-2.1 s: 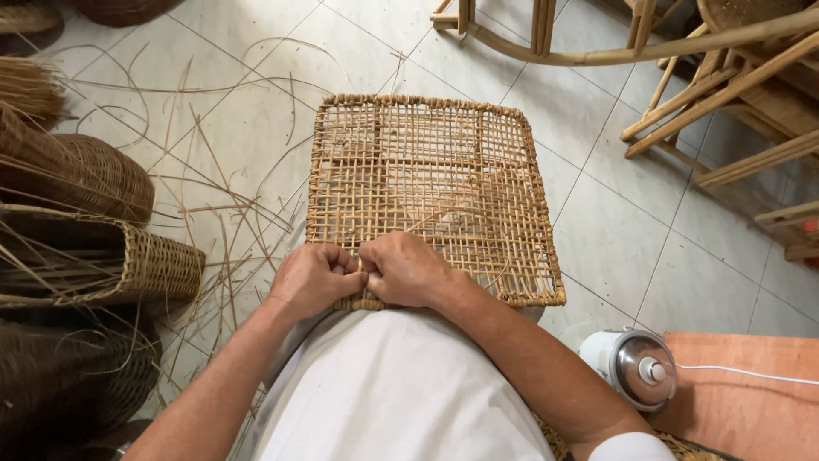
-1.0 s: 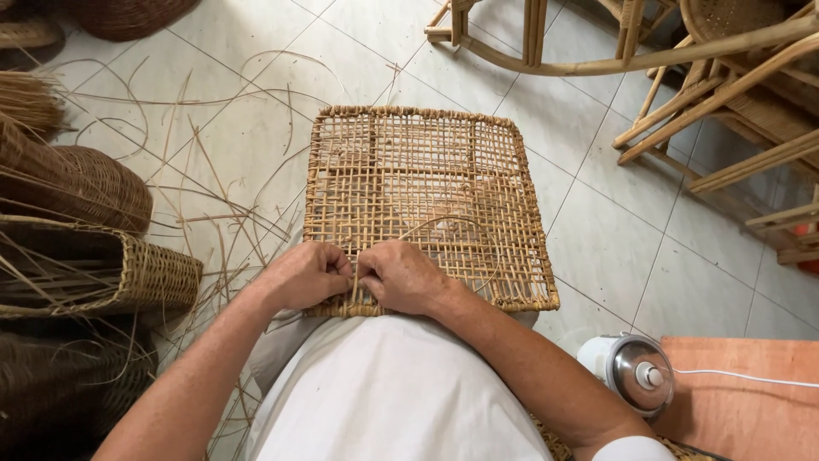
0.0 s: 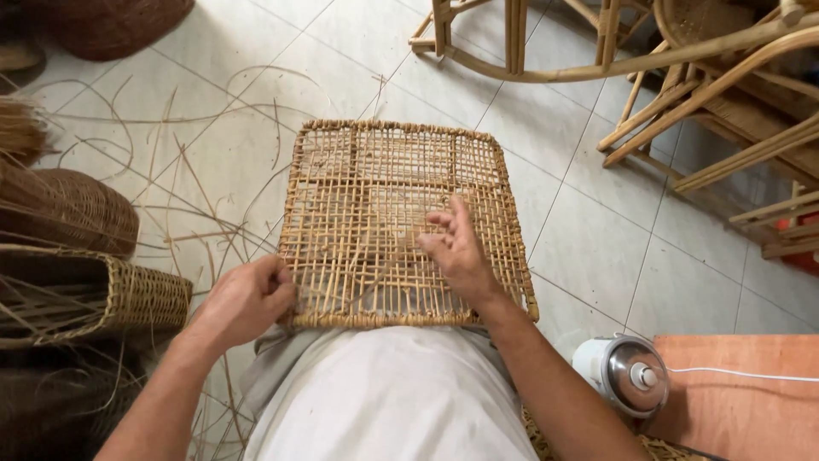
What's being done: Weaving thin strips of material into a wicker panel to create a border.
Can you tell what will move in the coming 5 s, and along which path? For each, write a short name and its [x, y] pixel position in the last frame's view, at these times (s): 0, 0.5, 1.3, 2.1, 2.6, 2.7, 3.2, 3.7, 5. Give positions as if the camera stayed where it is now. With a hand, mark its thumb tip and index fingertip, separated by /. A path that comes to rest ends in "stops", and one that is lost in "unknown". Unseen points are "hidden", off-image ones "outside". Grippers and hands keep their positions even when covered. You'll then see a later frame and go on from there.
thin rattan weaving strip: [384, 275] [345, 299] [317, 304] [266, 315] [296, 299] [296, 299] [297, 303] [296, 300] [265, 307]
left hand: [289, 295]/[285, 295] [212, 289]/[203, 265] [280, 310]/[267, 307] [275, 323]/[280, 289] [253, 296]/[248, 300] [251, 306]/[248, 313] [267, 296]/[248, 320] [274, 299]/[254, 325] [195, 302]/[173, 328]
right hand: [421, 239]/[443, 198] [349, 270]/[341, 266] [347, 264]/[357, 272] [346, 284]/[354, 280] [355, 286]/[354, 283] [358, 290]/[357, 285] [357, 299]/[363, 300] [340, 285]/[339, 284] [352, 257]/[352, 263]

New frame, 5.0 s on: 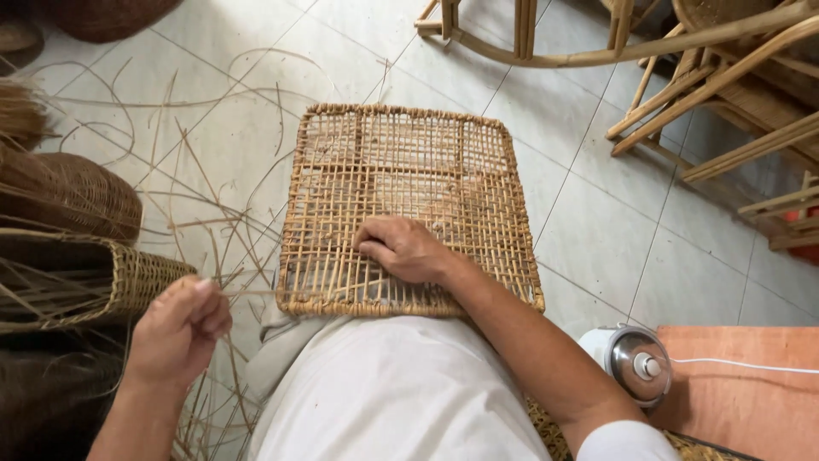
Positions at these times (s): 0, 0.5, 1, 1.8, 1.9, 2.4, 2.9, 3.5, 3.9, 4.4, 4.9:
square woven wicker panel: [407, 209] [412, 201] [408, 207] [420, 208] stops
thin rattan weaving strip: [275, 292] [349, 272] [359, 265] [383, 267] [383, 267] [385, 267] [386, 267] [381, 263] [378, 263] [367, 261] [379, 264]
left hand: [206, 285]/[184, 310] [337, 290]/[333, 265] [346, 279]/[339, 272] [342, 292]/[314, 249] [340, 292]/[317, 253] [338, 277]/[325, 275] [340, 285]/[319, 285] [337, 279]/[320, 285] stops
right hand: [361, 243]/[361, 250] [379, 278]/[373, 260] [383, 266]/[375, 258] [520, 258]/[534, 233] [503, 257]/[509, 231] [455, 276]/[448, 259] [440, 277]/[438, 260] [430, 272]/[427, 261] [427, 270]/[426, 261] [399, 265]/[403, 257] [467, 252]/[455, 243]

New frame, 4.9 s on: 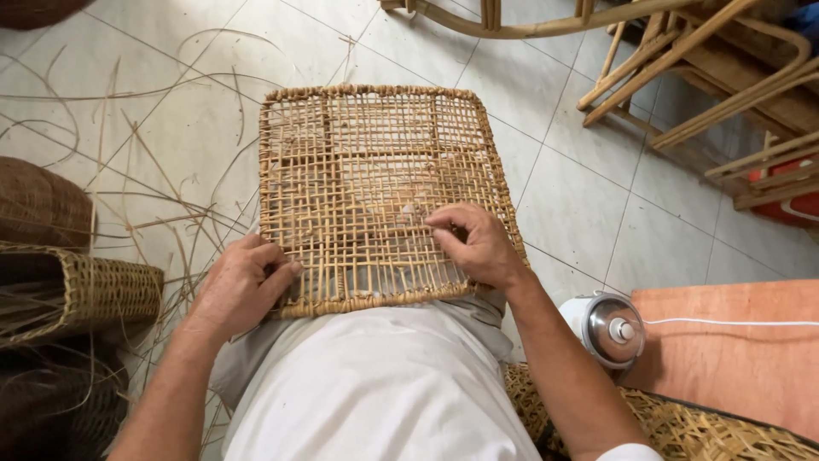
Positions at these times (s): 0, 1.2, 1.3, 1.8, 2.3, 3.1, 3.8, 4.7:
square woven wicker panel: [384, 197] [378, 203] [376, 198] [386, 200] [380, 198] [384, 202] [383, 194] [362, 198]
thin rattan weaving strip: [346, 259] [348, 264] [342, 260] [351, 260] [345, 258] [343, 261] [196, 278] [298, 255]
left hand: [297, 275]/[280, 281] [296, 274]/[281, 287] [293, 271]/[282, 286] [295, 276]/[280, 291] [302, 276]/[277, 283] [292, 280]/[277, 285] outside/[11, 296] [251, 260]/[258, 244]
right hand: [434, 238]/[422, 230] [470, 228]/[460, 220] [487, 226]/[475, 215] [423, 264]/[417, 252] [407, 260]/[408, 256] [402, 261]/[410, 259] [373, 241]/[369, 237] [351, 256]/[345, 253]

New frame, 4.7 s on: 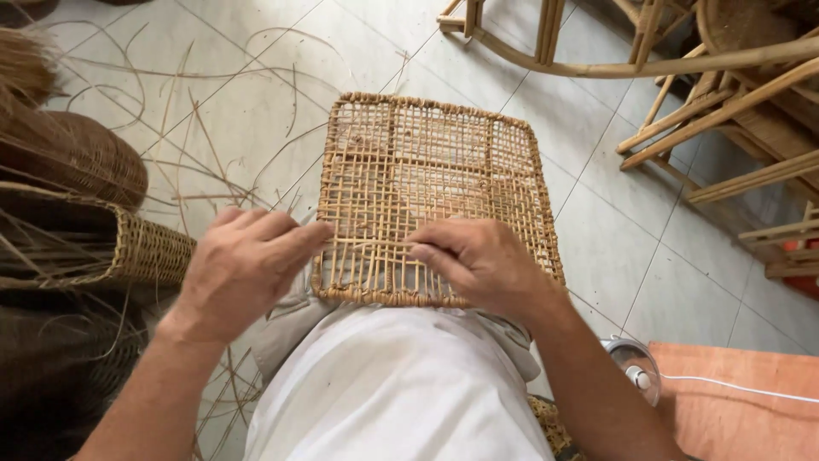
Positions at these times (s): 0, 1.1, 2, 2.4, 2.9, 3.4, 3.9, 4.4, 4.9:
thin rattan weaving strip: [365, 241] [388, 170] [396, 142] [391, 168] stops
left hand: [319, 238]/[328, 224] [355, 287]/[344, 284] [359, 286]/[348, 284] [354, 286]/[346, 279] [341, 276]/[342, 270] [340, 267]/[334, 266] [336, 262]/[329, 264] [342, 264]/[330, 267] [333, 273]/[329, 267]
right hand: [415, 251]/[408, 247] [411, 236]/[431, 241] [380, 235]/[407, 238] [402, 239]/[431, 257] [404, 264]/[422, 271] [407, 267]/[422, 270] [402, 269]/[419, 269] [396, 272]/[412, 272] [389, 276]/[404, 273]

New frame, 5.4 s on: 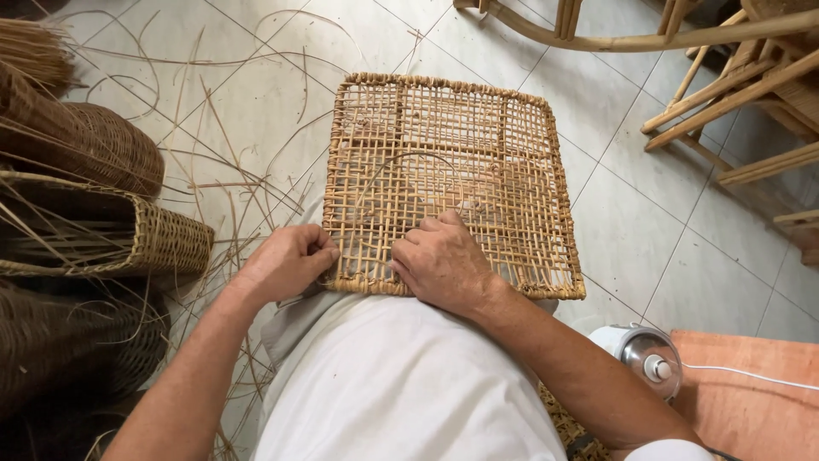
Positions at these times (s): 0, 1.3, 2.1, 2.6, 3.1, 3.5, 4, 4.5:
square woven wicker panel: [448, 186] [451, 189] [450, 187] [448, 191] [447, 189] [445, 186] [438, 200] [445, 200]
thin rattan weaving strip: [397, 159] [239, 264] [302, 242] [271, 243] [324, 246] [323, 237] [340, 235] [340, 235]
left hand: [334, 262]/[331, 262] [103, 277]/[103, 285] [282, 251]/[280, 248] [228, 247]/[224, 243] [317, 256]/[317, 243] [314, 251]/[315, 241] [304, 240]/[307, 237] [331, 238]/[324, 241]
right hand: [391, 262]/[405, 259] [371, 248]/[383, 250] [329, 238]/[353, 239] [352, 228]/[359, 232] [384, 253]/[379, 243] [383, 249]/[376, 242] [553, 231]/[565, 207] [554, 218]/[562, 210]

